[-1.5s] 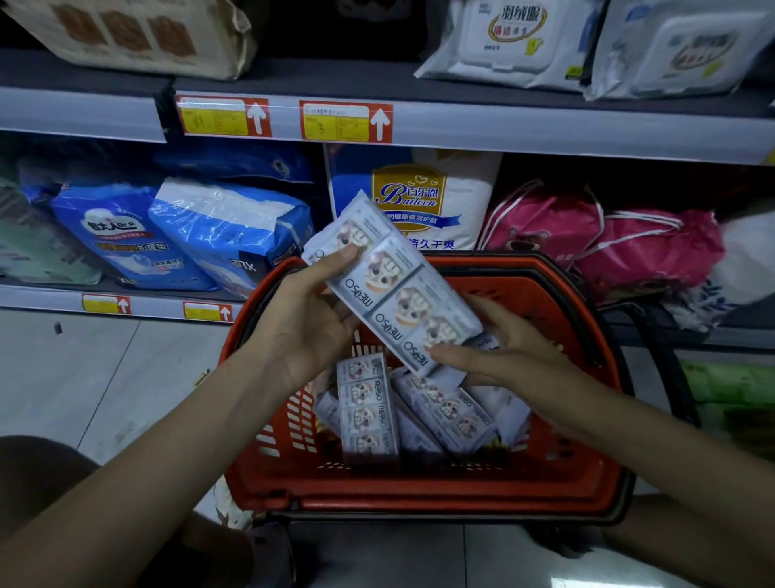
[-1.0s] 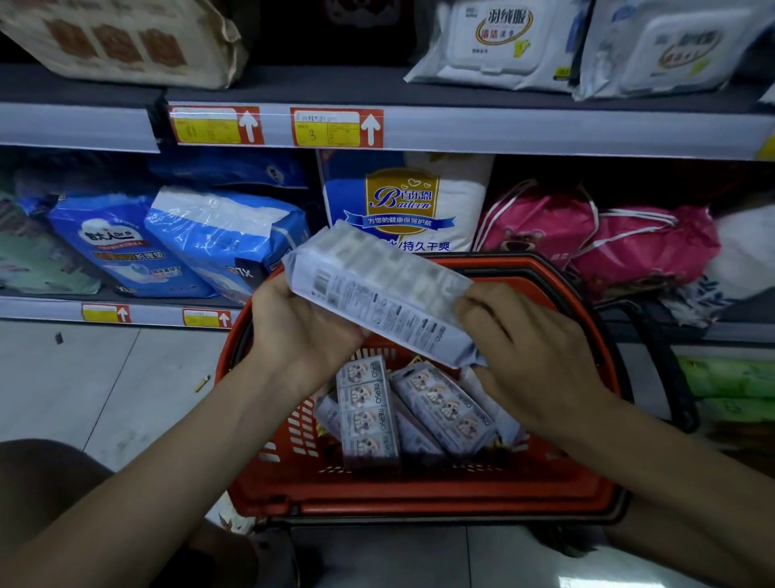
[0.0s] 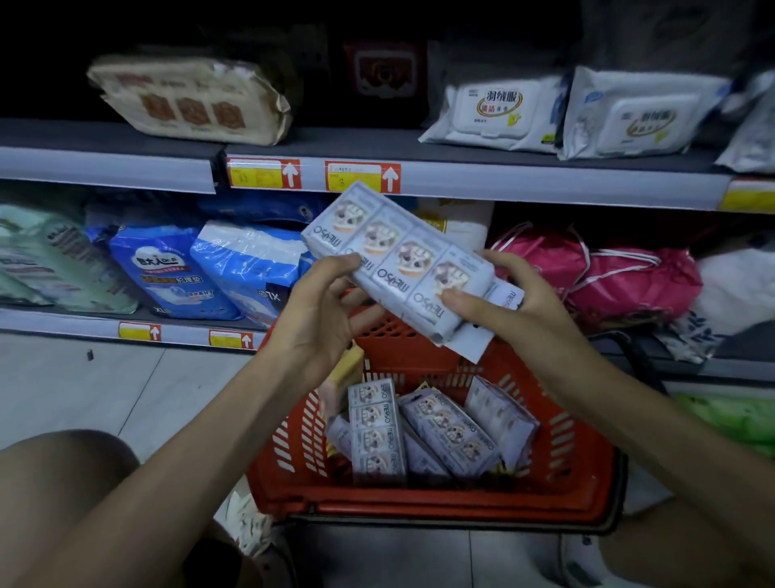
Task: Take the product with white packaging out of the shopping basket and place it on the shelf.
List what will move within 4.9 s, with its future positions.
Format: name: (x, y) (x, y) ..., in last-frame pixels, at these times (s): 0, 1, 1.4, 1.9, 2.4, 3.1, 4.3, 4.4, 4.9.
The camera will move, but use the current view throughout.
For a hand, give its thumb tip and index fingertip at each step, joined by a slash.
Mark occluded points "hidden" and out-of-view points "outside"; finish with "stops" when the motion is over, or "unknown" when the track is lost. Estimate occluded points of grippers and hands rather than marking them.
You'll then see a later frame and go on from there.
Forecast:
white tissue multipack with cartoon print: (401, 263) outside outside outside outside stops
white tissue multipack with cartoon print: (375, 430) (375, 430) (375, 430) (375, 430) (375, 430) (375, 430) (375, 430) (393, 442) (412, 394)
left hand: (363, 263)/(368, 252) outside outside outside outside (354, 227)/(320, 110) (369, 414)/(401, 403) (372, 410)/(403, 402) (381, 419)/(371, 385)
right hand: (450, 299)/(461, 253) outside outside outside outside (406, 252)/(432, 102) (512, 435)/(477, 393) (512, 433)/(476, 392) (504, 403)/(483, 364)

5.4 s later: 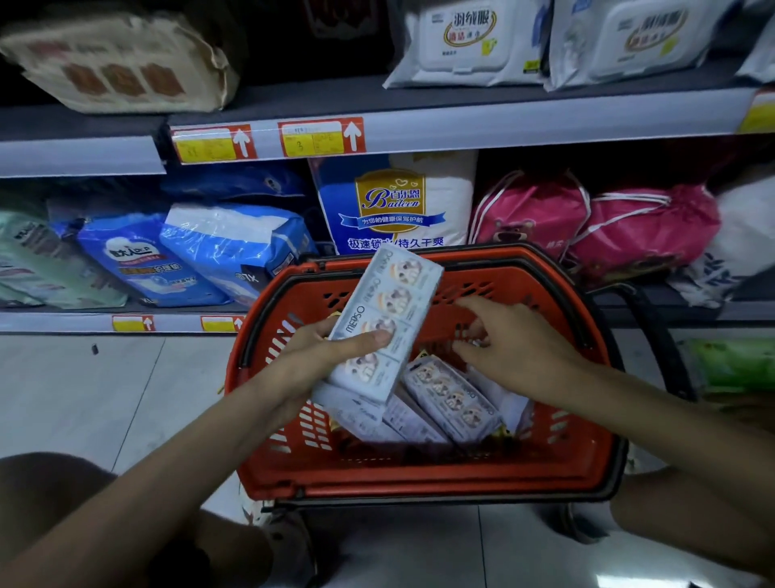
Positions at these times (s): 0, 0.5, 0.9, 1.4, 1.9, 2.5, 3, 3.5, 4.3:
white tissue multipack with cartoon print: (383, 323) (417, 284) (445, 287) (459, 272) (366, 236) hidden hidden hidden hidden
left hand: (387, 344)/(381, 334) (422, 337)/(409, 322) (412, 357)/(426, 321) (382, 309)/(396, 286) (396, 266)/(361, 213) (179, 125)/(205, 62) unknown
right hand: (453, 339)/(451, 304) (425, 306)/(443, 276) (446, 307)/(447, 280) (491, 265)/(467, 259) (414, 256)/(405, 214) (244, 261)/(217, 35) unknown

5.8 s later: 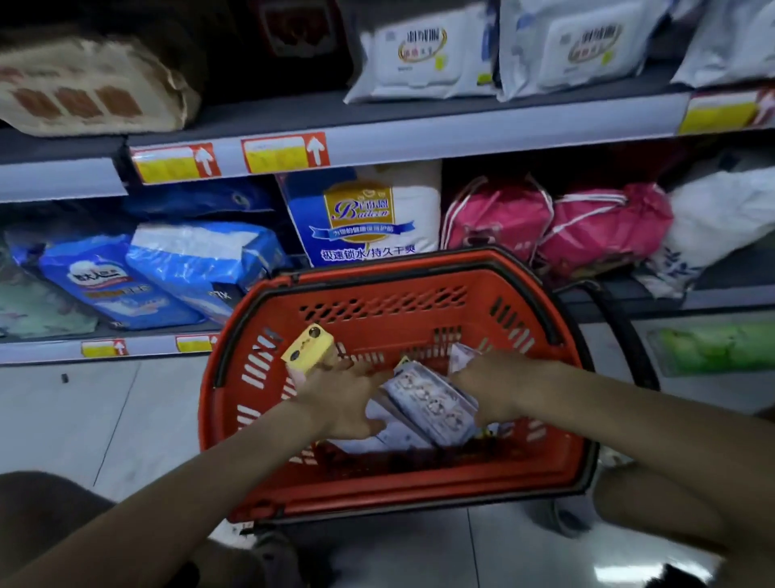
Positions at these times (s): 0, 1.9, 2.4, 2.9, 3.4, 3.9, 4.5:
white tissue multipack with cartoon print: (397, 424) hidden (366, 433) (339, 410) (336, 348) (353, 350) (362, 353)
right hand: (479, 421)/(464, 390) (488, 399)/(464, 390) (477, 405)/(457, 391) (482, 399)/(463, 391) (472, 395)/(448, 382) (461, 392)/(436, 356) (408, 366)/(396, 326)

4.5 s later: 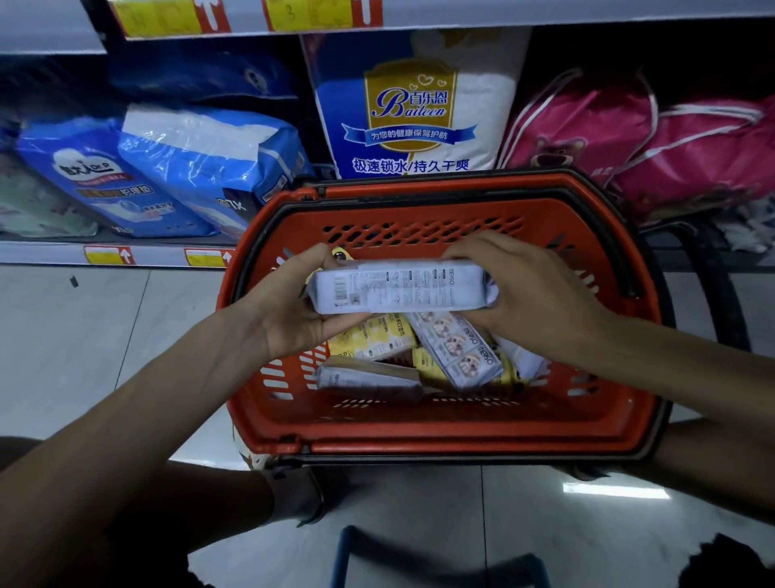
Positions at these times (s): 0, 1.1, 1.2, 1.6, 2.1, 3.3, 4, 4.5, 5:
white tissue multipack with cartoon print: (400, 287) (383, 230) (386, 229) (403, 226) (446, 192) (304, 79) hidden hidden hidden
left hand: (346, 276)/(360, 275) (334, 215)/(334, 221) (337, 212)/(339, 221) (313, 181)/(354, 224) (346, 182)/(356, 204) (210, 30)/(311, 39) unknown
right hand: (455, 308)/(446, 260) (438, 305)/(449, 196) (447, 305)/(448, 201) (468, 265)/(465, 206) (502, 209)/(488, 190) (545, 187)/(467, 109) unknown

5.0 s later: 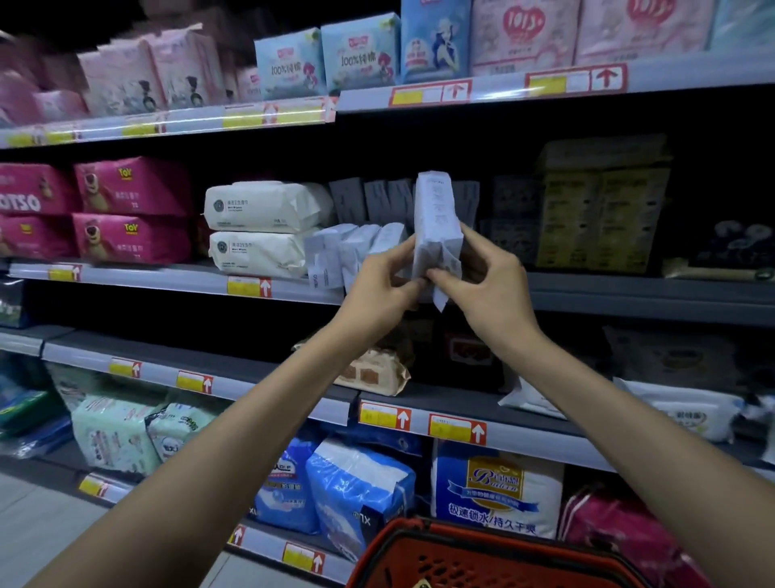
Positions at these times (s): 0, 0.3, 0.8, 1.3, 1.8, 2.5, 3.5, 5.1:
white tissue multipack with cartoon print: (436, 228) (419, 254) (422, 254) (422, 269) (422, 269) hidden hidden hidden
left hand: (417, 283)/(432, 241) (404, 287)/(407, 294) (417, 315)/(416, 292) (424, 342)/(402, 299) (451, 494)/(422, 405) outside outside outside
right hand: (431, 272)/(450, 216) (416, 287)/(418, 271) (403, 291)/(423, 276) (422, 315)/(461, 280) (492, 514)/(513, 402) outside outside outside

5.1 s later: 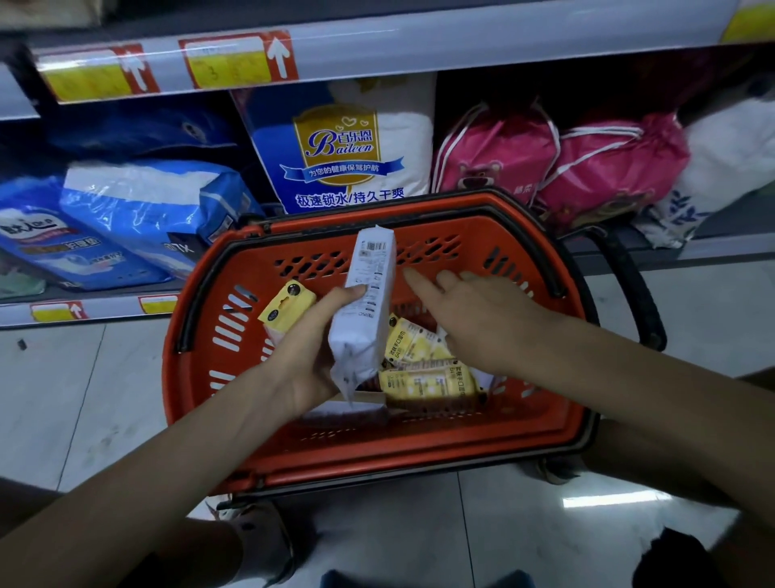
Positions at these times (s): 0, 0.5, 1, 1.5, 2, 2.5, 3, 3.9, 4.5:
white tissue multipack with cartoon print: (363, 308) (349, 310) (343, 324) (384, 278) (388, 276) (376, 321) (321, 287) (352, 234) (179, 92)
right hand: (453, 322)/(407, 254) (445, 305)/(395, 218) (425, 341)/(387, 250) (421, 281)/(435, 265) (423, 257)/(430, 252) (413, 328)/(384, 286) (428, 239)/(430, 183) (388, 274)/(389, 190) (356, 210)/(377, 101)

